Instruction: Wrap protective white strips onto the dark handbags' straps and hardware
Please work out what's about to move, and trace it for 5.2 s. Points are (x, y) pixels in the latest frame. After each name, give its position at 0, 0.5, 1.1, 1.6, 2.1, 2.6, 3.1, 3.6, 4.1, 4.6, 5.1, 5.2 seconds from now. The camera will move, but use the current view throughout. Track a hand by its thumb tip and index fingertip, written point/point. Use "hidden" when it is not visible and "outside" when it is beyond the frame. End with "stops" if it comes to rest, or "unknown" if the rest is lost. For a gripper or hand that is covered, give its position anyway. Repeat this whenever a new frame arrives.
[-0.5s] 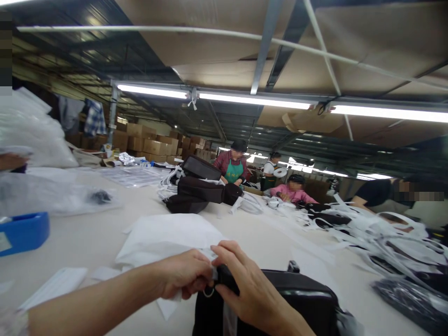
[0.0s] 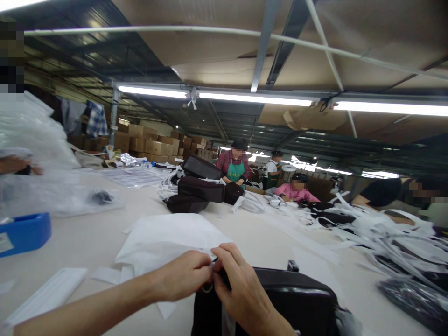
black handbag: (270, 303) (271, 299) (268, 296) (268, 313) (256, 306) (256, 306) (252, 313) (250, 328) (246, 333) (246, 331) (250, 325) (251, 322)
small white protective strip: (212, 264) (211, 259) (210, 259) (211, 272) (205, 268) (206, 266) (204, 272) (202, 277) (200, 282) (193, 284) (196, 279) (196, 278)
left hand: (210, 280)/(206, 285) (202, 272)/(204, 274) (202, 263)/(204, 269) (200, 273)/(204, 287) (198, 279)/(206, 285) (199, 282)/(207, 280) (201, 276)/(216, 258) (198, 275)/(201, 285) (194, 283)/(185, 285) (192, 285)/(185, 287) (194, 288)/(186, 288) (194, 289)/(186, 287)
right hand: (223, 275)/(208, 255) (221, 269)/(207, 253) (221, 269)/(212, 246) (212, 273)/(214, 272) (208, 278)/(209, 271) (214, 281)/(217, 256) (211, 281)/(212, 259) (212, 283)/(219, 264) (218, 295)/(224, 284) (223, 281)/(217, 244) (193, 288)/(185, 294) (194, 291)/(183, 296)

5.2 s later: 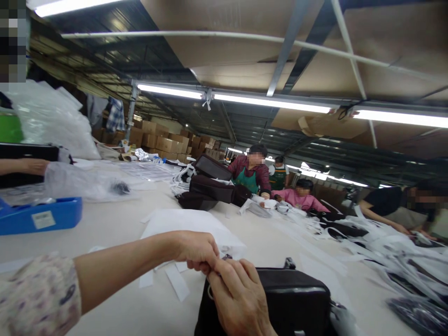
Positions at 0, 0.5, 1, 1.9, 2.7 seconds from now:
black handbag: (272, 303) (277, 297) (270, 298) (287, 308) (282, 288)
left hand: (219, 272)/(211, 270) (221, 272)/(213, 272) (220, 270)/(213, 270) (213, 257)/(211, 270) (224, 269)/(229, 263)
right hand: (220, 273)/(210, 276) (226, 262)/(229, 273) (226, 255)/(224, 252) (230, 276)/(226, 281) (226, 260)/(222, 261)

